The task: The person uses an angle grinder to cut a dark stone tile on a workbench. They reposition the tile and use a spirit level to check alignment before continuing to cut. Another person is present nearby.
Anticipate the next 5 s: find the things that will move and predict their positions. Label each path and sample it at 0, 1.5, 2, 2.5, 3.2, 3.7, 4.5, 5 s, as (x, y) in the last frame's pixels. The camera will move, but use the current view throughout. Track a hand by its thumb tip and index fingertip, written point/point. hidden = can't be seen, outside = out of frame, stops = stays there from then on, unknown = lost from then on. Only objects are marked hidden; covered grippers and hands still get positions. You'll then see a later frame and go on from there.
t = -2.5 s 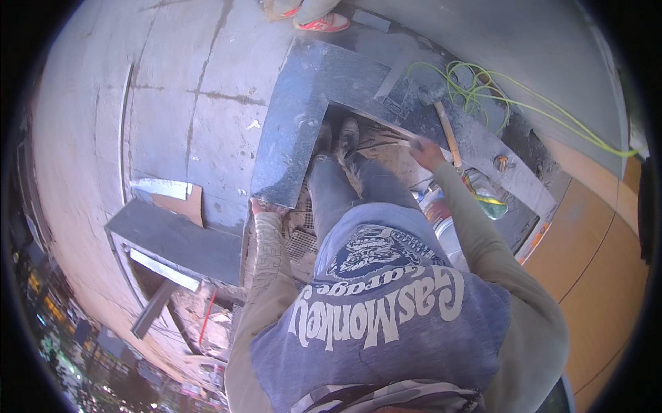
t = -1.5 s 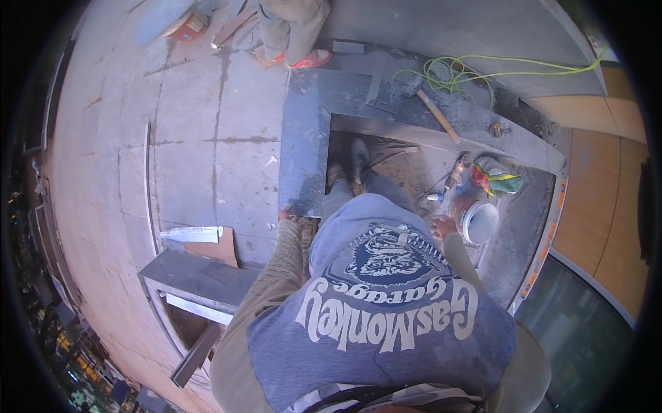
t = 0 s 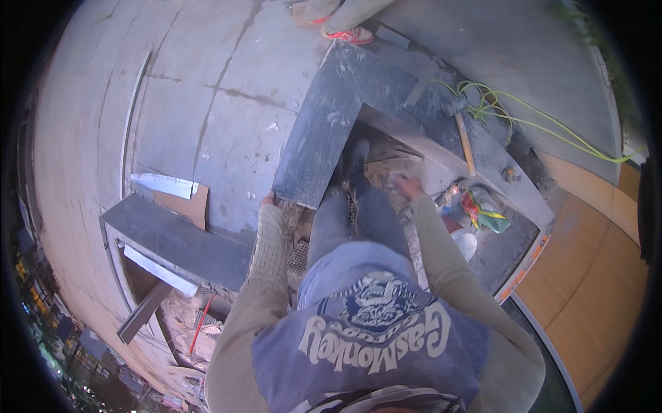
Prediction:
left hand: (269, 191)/(275, 189) (262, 201)/(273, 204) (273, 198)/(277, 201) (276, 194)/(280, 199) (270, 202)/(276, 206) (265, 203)/(272, 206) (266, 203)/(273, 204) (268, 199)/(274, 200)
right hand: (395, 178)/(394, 174) (356, 102)/(354, 107) (364, 102)/(364, 109) (369, 99)/(365, 105) (361, 107)/(358, 110) (356, 106)/(353, 110) (359, 72)/(360, 72) (384, 143)/(385, 144)

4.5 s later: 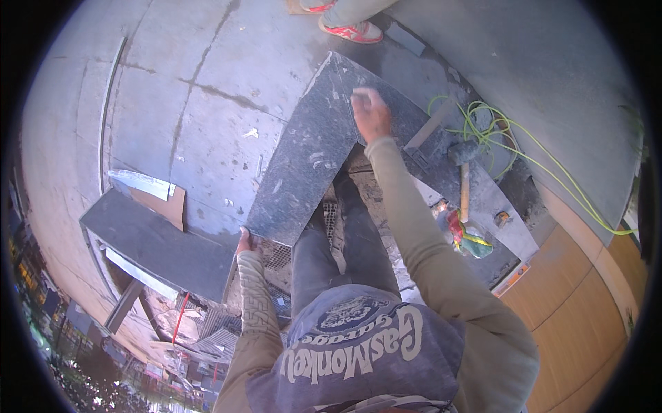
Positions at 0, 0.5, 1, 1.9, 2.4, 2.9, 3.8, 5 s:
dark stone tile with mitred end: (306, 160) (302, 159) (316, 162) (319, 155) (315, 157) (319, 157) (298, 182) (298, 182)
left hand: (242, 226)/(249, 226) (244, 221)/(250, 221) (314, 88)/(301, 71) (332, 104)/(307, 70) (337, 107)/(311, 71) (341, 105)/(315, 69) (265, 256)/(256, 246) (338, 252)/(329, 239)
right hand: (357, 99)/(358, 97) (373, 183)/(374, 182) (346, 141)/(348, 140) (347, 140)/(347, 142) (349, 138)/(349, 140) (354, 142)/(353, 141) (396, 239)/(397, 236) (432, 302)/(425, 286)

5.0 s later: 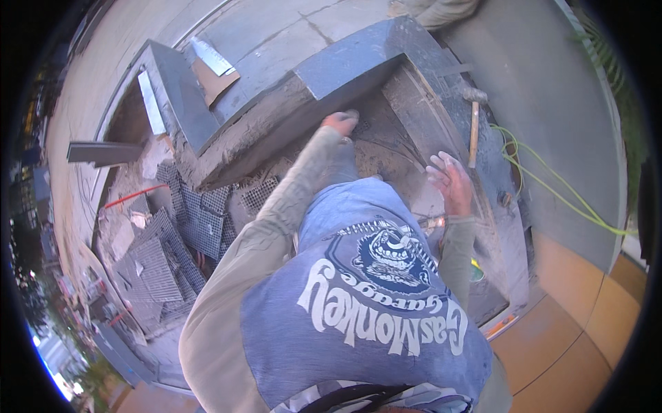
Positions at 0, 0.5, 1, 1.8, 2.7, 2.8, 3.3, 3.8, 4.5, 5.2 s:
left hand: (356, 124)/(351, 118) (295, 94)/(288, 90) (284, 93)/(277, 99) (272, 95)/(271, 105) (355, 64)/(346, 37) (355, 65)/(347, 36) (355, 65)/(349, 36) (355, 64)/(348, 36) (293, 102)/(286, 117) (287, 91)/(291, 112)
right hand: (451, 162)/(442, 154) (383, 125)/(375, 126) (339, 96)/(333, 110) (331, 99)/(321, 109) (381, 63)/(379, 73) (381, 63)/(381, 72) (382, 64)/(383, 71) (387, 60)/(387, 64) (398, 62)/(395, 66) (398, 65)/(396, 68)

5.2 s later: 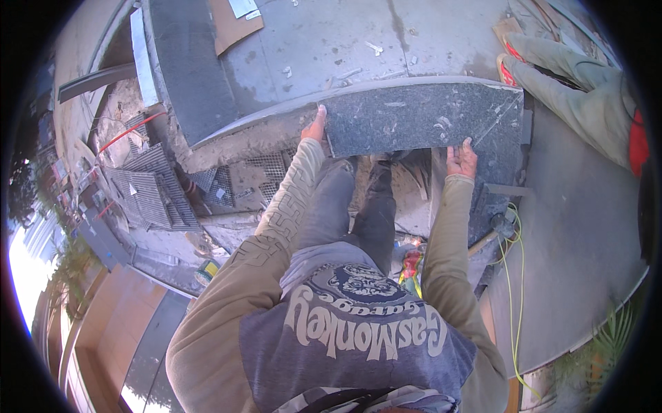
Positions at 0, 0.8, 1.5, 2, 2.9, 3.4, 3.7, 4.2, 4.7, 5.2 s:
dark stone tile with mitred end: (412, 119) (409, 112) (414, 105) (415, 106) (414, 107) (412, 107) (399, 104) (419, 117) stops
left hand: (323, 108)/(320, 123) (310, 98)/(307, 110) (311, 93)/(306, 106) (311, 94)/(312, 104) (312, 95)/(321, 111) (311, 94)/(312, 106) (311, 96)/(313, 110) (317, 99)/(322, 114) (312, 100)/(308, 117) (312, 99)/(305, 118)
right hand: (468, 139)/(464, 138) (458, 136)/(452, 134) (462, 135)/(457, 132) (465, 136)/(459, 132) (466, 139)/(461, 135) (468, 140)/(461, 133) (480, 141)/(478, 145) (510, 82)/(514, 87) (509, 81)/(511, 82) (512, 83)/(511, 81)

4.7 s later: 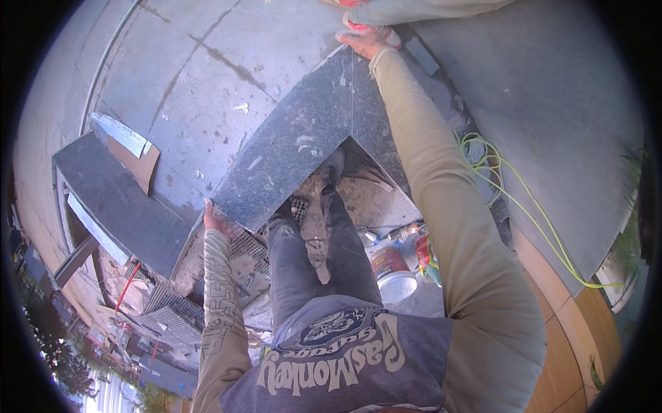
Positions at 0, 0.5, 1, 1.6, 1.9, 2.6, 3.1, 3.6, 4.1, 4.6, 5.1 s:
dark stone tile with mitred end: (284, 147) (285, 149) (286, 145) (274, 145) (266, 126) (376, 238) (381, 261) (386, 257) (386, 271) (399, 303) (395, 286)
left hand: (208, 198)/(223, 207) (206, 199)/(220, 210) (206, 197)/(220, 199) (196, 195)/(216, 190) (170, 192)/(187, 187) (342, 193)/(331, 191) (395, 253)/(388, 250) (405, 258)/(397, 255) (401, 267)/(394, 266) (417, 336)/(411, 330) (390, 304)/(389, 299)
right hand: (336, 38)/(347, 35) (338, 38)/(343, 35) (347, 135)/(357, 144) (339, 125)/(344, 128) (352, 164)/(347, 152) (401, 317)/(390, 298) (393, 312)/(381, 298) (396, 301)/(396, 292) (394, 299)/(391, 297) (408, 321)/(407, 314) (374, 344)/(370, 344)

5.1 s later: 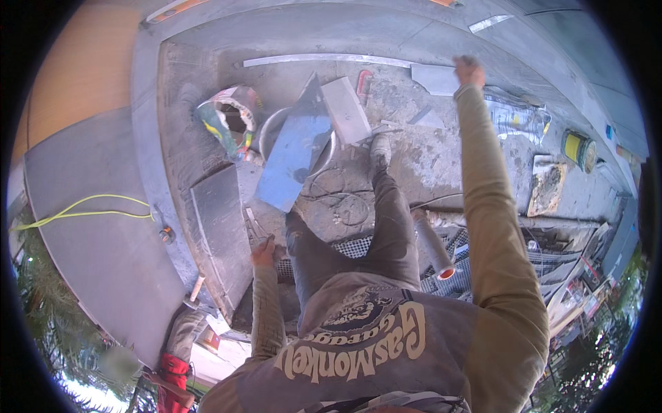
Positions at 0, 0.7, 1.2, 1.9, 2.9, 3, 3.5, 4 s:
orange spirit level: (176, 8) (176, 8) outside (269, 90) (323, 133) (323, 133) (322, 125) (322, 124)
thin pointed white tile offcut: (489, 23) (498, 25) outside (320, 164) (336, 169) (337, 169) (331, 141) (331, 138)
left hand: (272, 241)/(273, 236) (325, 217)/(321, 217) (306, 231)/(300, 231) (223, 120)/(236, 113) (310, 82)/(301, 82) stops
right hand: (453, 55)/(462, 57) (490, 30)/(496, 38) outside (363, 158)/(362, 150) (333, 178)/(346, 170) (333, 179)/(345, 170) (326, 159)/(339, 135) (326, 154)/(336, 130)

